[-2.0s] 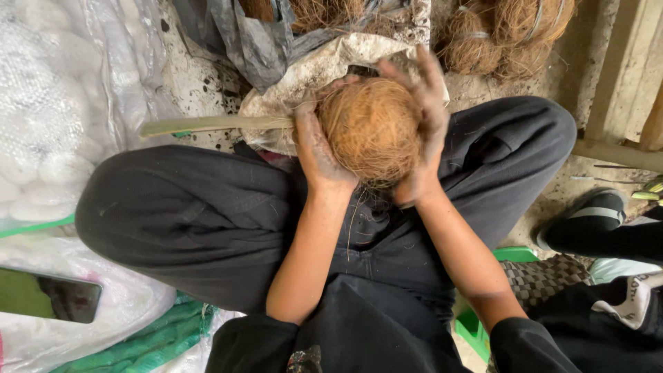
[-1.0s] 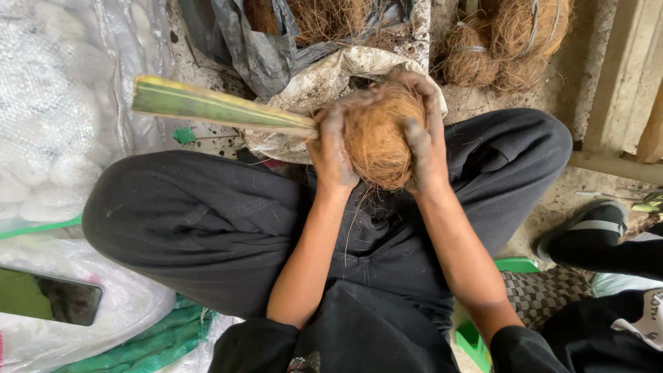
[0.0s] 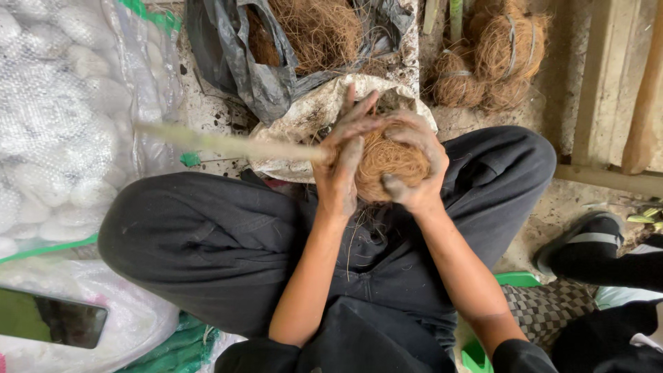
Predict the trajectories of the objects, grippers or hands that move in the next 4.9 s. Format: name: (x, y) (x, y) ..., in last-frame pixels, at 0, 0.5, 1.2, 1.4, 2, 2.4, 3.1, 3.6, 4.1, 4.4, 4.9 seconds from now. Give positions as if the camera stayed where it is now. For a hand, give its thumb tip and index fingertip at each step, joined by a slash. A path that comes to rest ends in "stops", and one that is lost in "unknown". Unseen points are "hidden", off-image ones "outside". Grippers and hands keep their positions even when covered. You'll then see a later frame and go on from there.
snake plant with coconut fiber root ball: (387, 163) (369, 158) (381, 155) (377, 158) (379, 159) (380, 159) (387, 162) (387, 163) (377, 161) (375, 160) (380, 162)
left hand: (354, 143)/(370, 130) (325, 134)/(348, 116) (338, 133)/(358, 115) (336, 125)/(364, 125) (344, 128)/(368, 121) (339, 135)/(356, 121) (355, 137)/(379, 132) (354, 138)/(370, 125) (341, 146)/(354, 130) (328, 132)/(354, 129) (343, 131)/(363, 131)
right hand: (382, 176)/(388, 131) (353, 193)/(373, 134) (383, 161)/(390, 128) (394, 144)/(390, 109) (408, 142)/(400, 117) (381, 171)/(390, 132) (403, 152)/(398, 128) (390, 161)/(393, 130) (375, 186)/(386, 136) (393, 177)/(403, 117) (399, 154)/(386, 117)

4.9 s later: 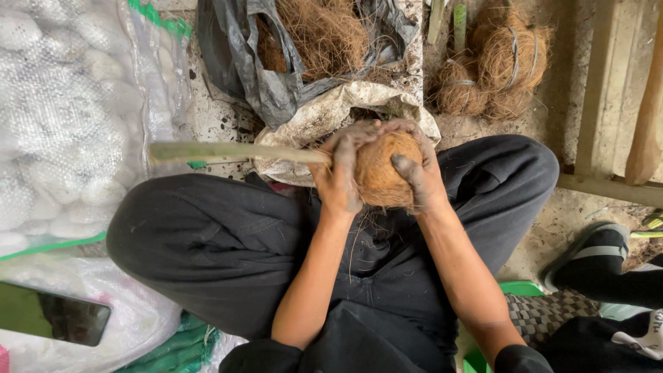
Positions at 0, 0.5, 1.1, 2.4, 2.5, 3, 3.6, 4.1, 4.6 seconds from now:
snake plant with coconut fiber root ball: (383, 168) (385, 169) (386, 175) (388, 175) (392, 178) (330, 162) (318, 172) (338, 176) (347, 173)
left hand: (347, 137)/(367, 137) (349, 140)/(370, 131) (346, 145)/(374, 140) (378, 161)/(394, 146) (375, 163)/(391, 150) (288, 148)/(301, 132) (283, 176)/(288, 155) (312, 168)/(278, 146) (330, 165)/(308, 152)
right hand: (402, 160)/(390, 124) (404, 154)/(394, 132) (397, 170)/(393, 137) (446, 164)/(419, 124) (463, 179)/(427, 108) (497, 134)/(418, 106) (388, 123)/(370, 117) (268, 108)/(253, 113) (268, 112)/(268, 86)

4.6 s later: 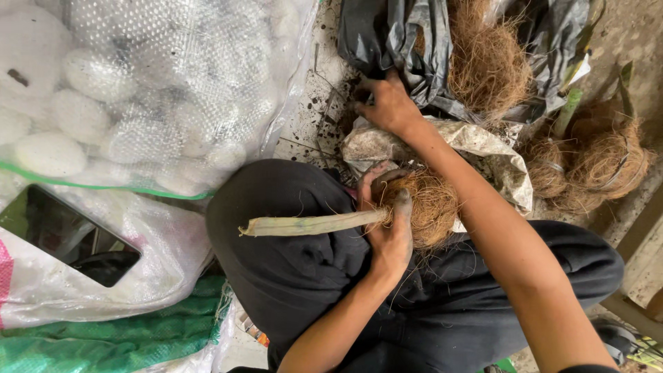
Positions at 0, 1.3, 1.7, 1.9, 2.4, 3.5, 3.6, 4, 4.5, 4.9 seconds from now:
snake plant with coconut fiber root ball: (418, 207) (420, 205) (422, 207) (431, 207) (421, 215) (403, 203) (402, 201) (410, 204) (426, 216) (432, 211)
gray plastic string: hidden hidden hidden (401, 110) (566, 155) (558, 141) (566, 136) (571, 161) (432, 221) (422, 178)
left hand: (408, 194)/(384, 169) (411, 194)/(391, 174) (414, 198)/(379, 163) (419, 194)/(369, 138) (421, 191)/(418, 178) (386, 167)/(383, 170) (381, 166)/(376, 164) (383, 157)/(385, 153) (384, 155)/(418, 165) (371, 152)/(419, 160)
right hand: (351, 106)/(359, 79) (335, 124)/(338, 87) (353, 91)/(347, 89) (425, 98)/(420, 105) outside/(647, 172) (597, 178)/(586, 189) (597, 173)/(584, 186) (569, 198)/(559, 195) (474, 230)/(476, 227) (481, 181)/(482, 190)

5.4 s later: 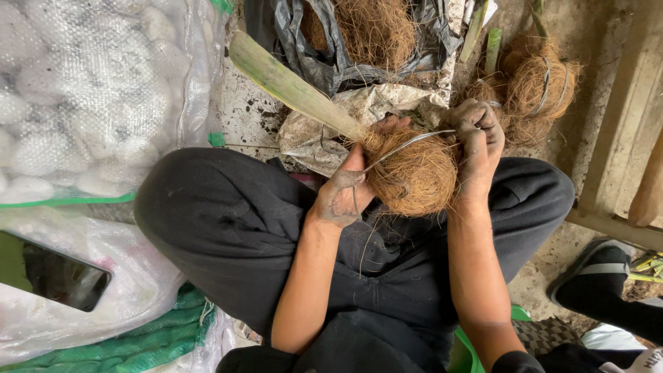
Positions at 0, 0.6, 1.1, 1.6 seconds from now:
snake plant with coconut fiber root ball: (408, 171) (401, 168) (394, 166) (389, 197)
gray plastic string: (406, 143) (412, 124) (424, 122) (410, 141)
left hand: (356, 169)/(390, 123) (342, 146)/(372, 123) (343, 144)/(369, 130) (352, 149)/(378, 131)
right hand: (463, 124)/(466, 132) (476, 116)/(462, 121) (476, 124)/(464, 129) (450, 111)/(453, 115)

